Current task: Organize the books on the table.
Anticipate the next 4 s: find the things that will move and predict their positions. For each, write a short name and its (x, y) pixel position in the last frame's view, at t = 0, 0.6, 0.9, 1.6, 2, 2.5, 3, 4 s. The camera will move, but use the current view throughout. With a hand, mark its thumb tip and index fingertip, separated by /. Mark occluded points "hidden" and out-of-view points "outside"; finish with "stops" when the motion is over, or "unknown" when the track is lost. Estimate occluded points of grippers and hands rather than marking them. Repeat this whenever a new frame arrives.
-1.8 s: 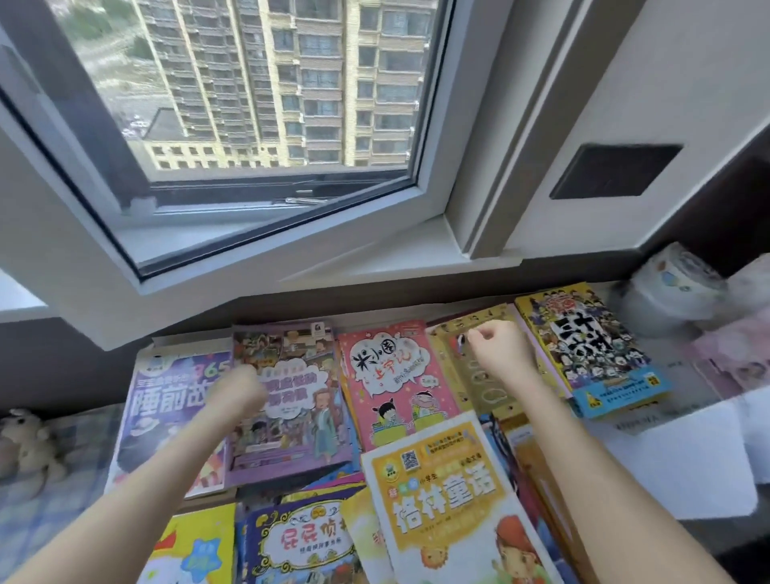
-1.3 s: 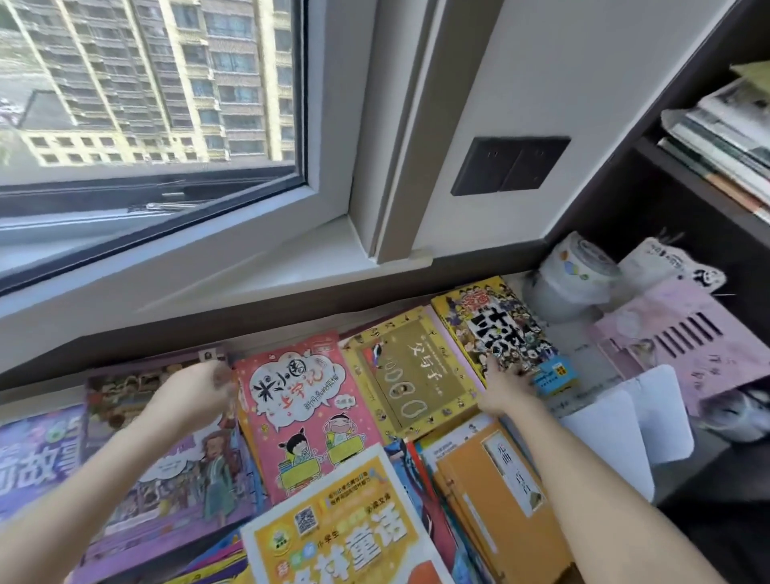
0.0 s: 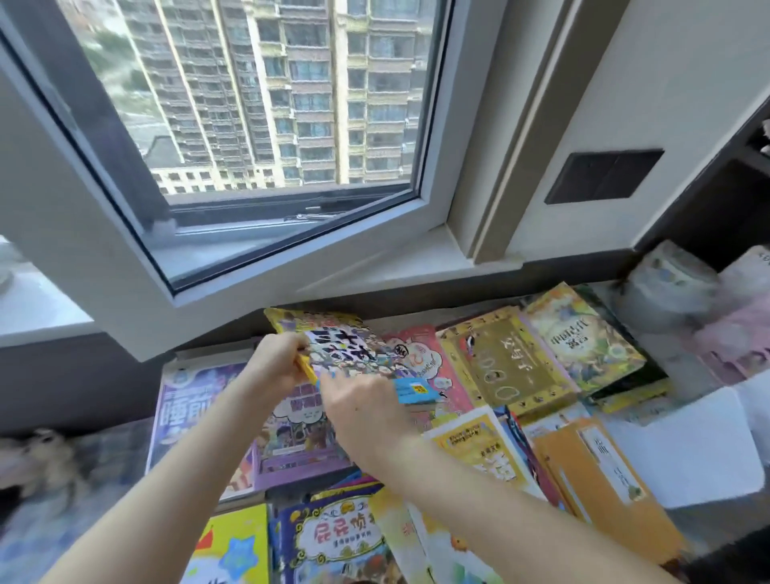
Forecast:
yellow and blue comic book: (351, 353) (308, 411) stops
yellow-green Chinese fables book: (582, 337) (582, 337) (574, 333) (591, 320) (499, 427) (574, 379) (565, 414) (485, 515)
yellow and white Grimm's fairy tales book: (475, 482) (475, 482) (475, 482) (475, 482) (475, 482) (475, 482) (442, 466) (381, 343)
left hand: (305, 350)/(303, 342) (290, 362)/(284, 346) (377, 321)/(376, 315) (424, 304)/(418, 312) (461, 378)/(458, 376) (433, 399)/(409, 415) (382, 381)/(380, 390) (313, 277)/(317, 283)
right hand: (347, 429)/(339, 418) (485, 329)/(472, 330) (587, 367)/(596, 381) (642, 324)/(649, 326) (579, 437)/(578, 436) (658, 418)/(667, 415) (656, 471)/(648, 474) (476, 518)/(492, 476)

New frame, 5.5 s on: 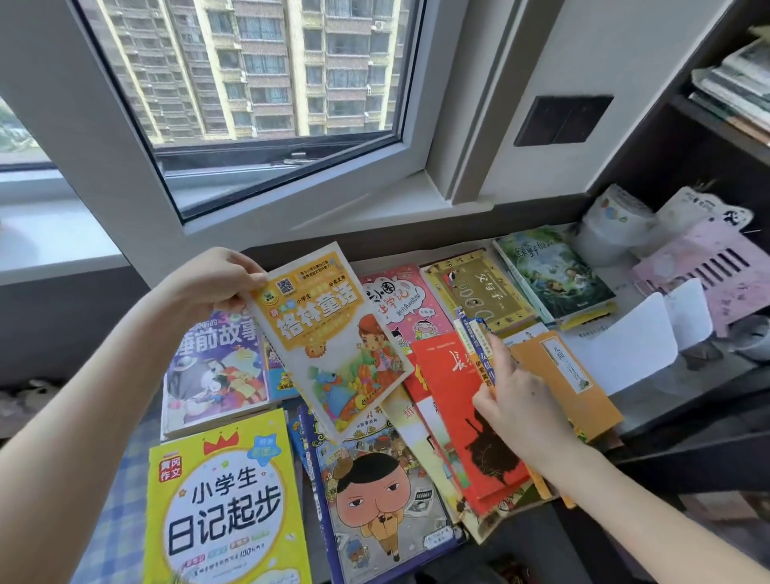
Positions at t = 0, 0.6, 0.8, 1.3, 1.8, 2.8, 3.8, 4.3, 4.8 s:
yellow-green Chinese fables book: (499, 379) (473, 424) (539, 460) stops
yellow and white Grimm's fairy tales book: (327, 340) (358, 297) (462, 361) (468, 332) stops
green Wizard of Oz book: (553, 272) (553, 272) (553, 272) (553, 272) (554, 268) (545, 270) (559, 224) (466, 266) (455, 269)
mint green child psychology comic: hidden hidden hidden hidden hidden hidden (613, 182) (613, 182) (580, 216)
left hand: (267, 278)/(272, 288) (278, 243)/(286, 252) (384, 295)/(388, 306) (423, 272)/(418, 277) (412, 271)/(408, 276) (414, 261)/(414, 266) (504, 214)/(497, 255) (446, 264)/(449, 262) (434, 266)/(437, 264)
right hand: (481, 377)/(495, 318) (491, 360)/(487, 350) (615, 318)/(597, 307) (556, 293)/(568, 294) (546, 304)/(551, 285) (554, 294)/(581, 282) (596, 214)/(599, 217) (554, 298)/(553, 303) (554, 319)/(553, 320)

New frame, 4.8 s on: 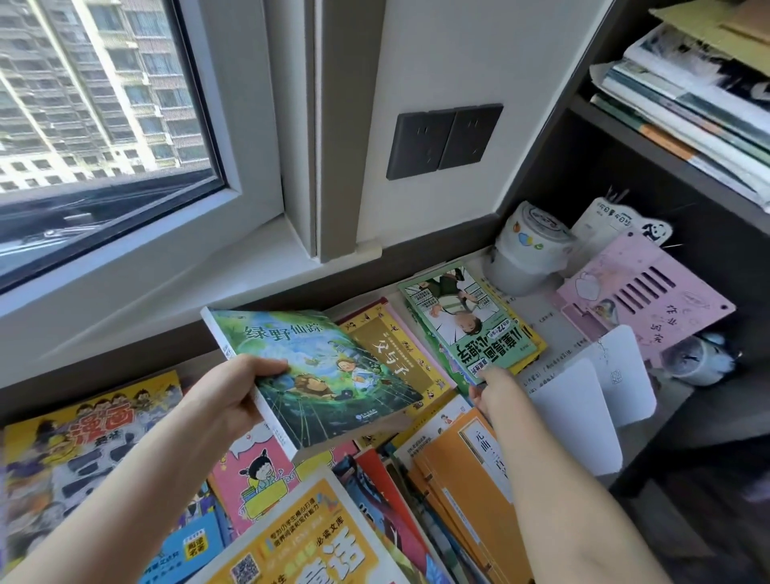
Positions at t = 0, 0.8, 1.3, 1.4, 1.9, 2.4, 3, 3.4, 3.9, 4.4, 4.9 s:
green Wizard of Oz book: (319, 376) (320, 378) (332, 376) (334, 374) (207, 381) outside outside outside (106, 554) (309, 444) (444, 422)
mint green child psychology comic: (463, 319) (479, 331) (458, 321) (453, 319) (424, 306) (174, 455) (149, 472) (111, 474) stops
left hand: (290, 373)/(292, 372) (296, 377)/(298, 377) (309, 374)/(312, 374) (309, 372)/(312, 370) (118, 407)/(129, 408) outside outside outside outside outside outside
right hand: (476, 379)/(476, 380) (486, 376)/(492, 380) unknown

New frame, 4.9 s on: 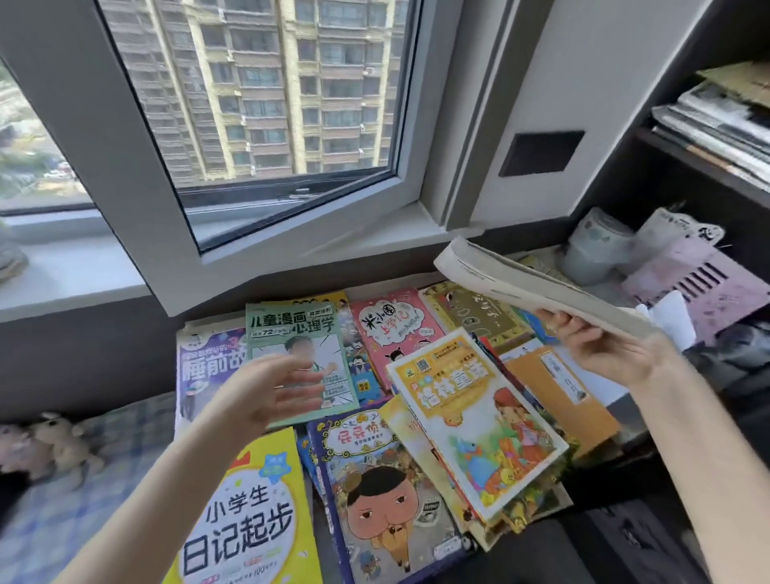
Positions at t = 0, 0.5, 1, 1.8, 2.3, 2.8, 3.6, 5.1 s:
green Wizard of Oz book: (547, 295) (557, 387) (486, 409) (466, 417) stops
yellow child psychology comic: (553, 296) (553, 296) (553, 296) (553, 296) (553, 287) (549, 286) (501, 219) (315, 362)
blue Mi Xiaoquan cartoon book: (534, 320) (534, 320) (534, 320) (534, 320) (534, 320) (534, 320) (572, 293) (250, 443)
left hand: (307, 368)/(314, 371) (439, 411)/(427, 432) (382, 361)/(390, 397) (435, 291)/(437, 301) (451, 258)/(453, 264) (459, 271)/(461, 279) (455, 187)/(419, 176) (97, 478)/(119, 474)
right hand: (591, 319)/(533, 308) (632, 390)/(580, 380) (539, 379)/(543, 394) (594, 332)/(590, 325) (560, 315)/(573, 327) (560, 312)/(556, 313) (574, 190)/(544, 197) (343, 339)/(352, 346)

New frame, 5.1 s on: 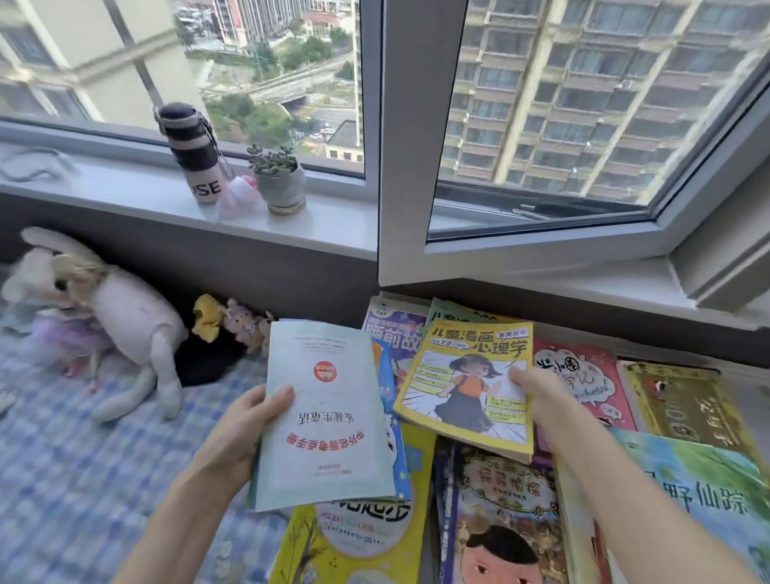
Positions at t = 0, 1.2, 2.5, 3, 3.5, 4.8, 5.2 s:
pale booklet with red logo: (325, 412) (605, 420) (736, 582) stops
blue Mi Xiaoquan cartoon book: (391, 421) (480, 409) (758, 266) (660, 360) (609, 391) (651, 390) (651, 390)
green Mi Xiaoquan cartoon book: hidden hidden (482, 362) (452, 358) (459, 375) (645, 359) (593, 365)
left hand: (295, 391)/(306, 395) (476, 363)/(487, 375) (459, 314)/(459, 318) (438, 307)/(434, 314) (431, 342)/(442, 336) (607, 334)/(599, 332) (565, 357)/(557, 356)
right hand: (509, 371)/(513, 382) (650, 424)/(659, 404) outside (686, 315)/(655, 318) (574, 339)/(563, 331) (649, 304)/(636, 291) outside

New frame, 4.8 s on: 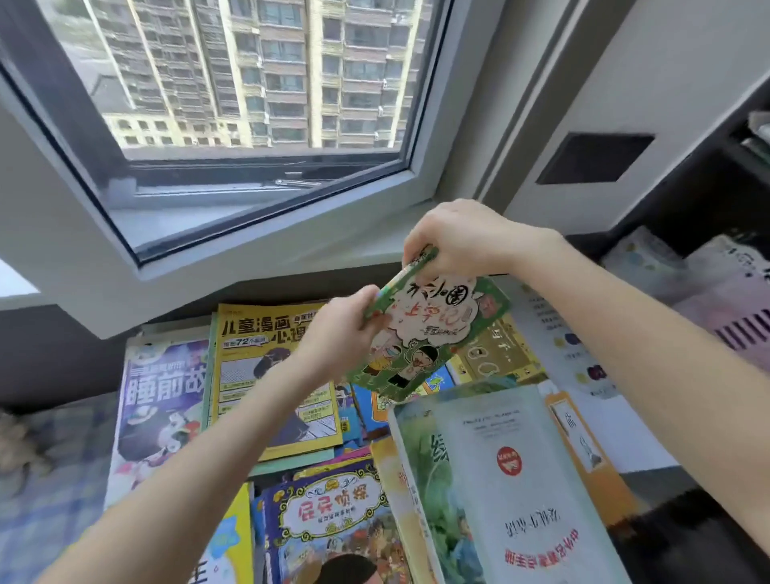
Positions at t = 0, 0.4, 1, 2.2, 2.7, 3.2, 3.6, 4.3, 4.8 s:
green Mi Xiaoquan cartoon book: (427, 325) (401, 330) (401, 350) stops
book stack with yellow diary-writing cover: (226, 542) (226, 542) (226, 542) outside outside outside outside outside outside
left hand: (388, 313)/(382, 312) (373, 334)/(367, 334) (336, 354)/(336, 361) outside outside outside outside outside outside
right hand: (410, 275)/(397, 263) (536, 272)/(531, 272) (557, 365)/(548, 365) (196, 553)/(217, 517) outside outside/(165, 562) outside/(168, 561) outside outside/(193, 568)

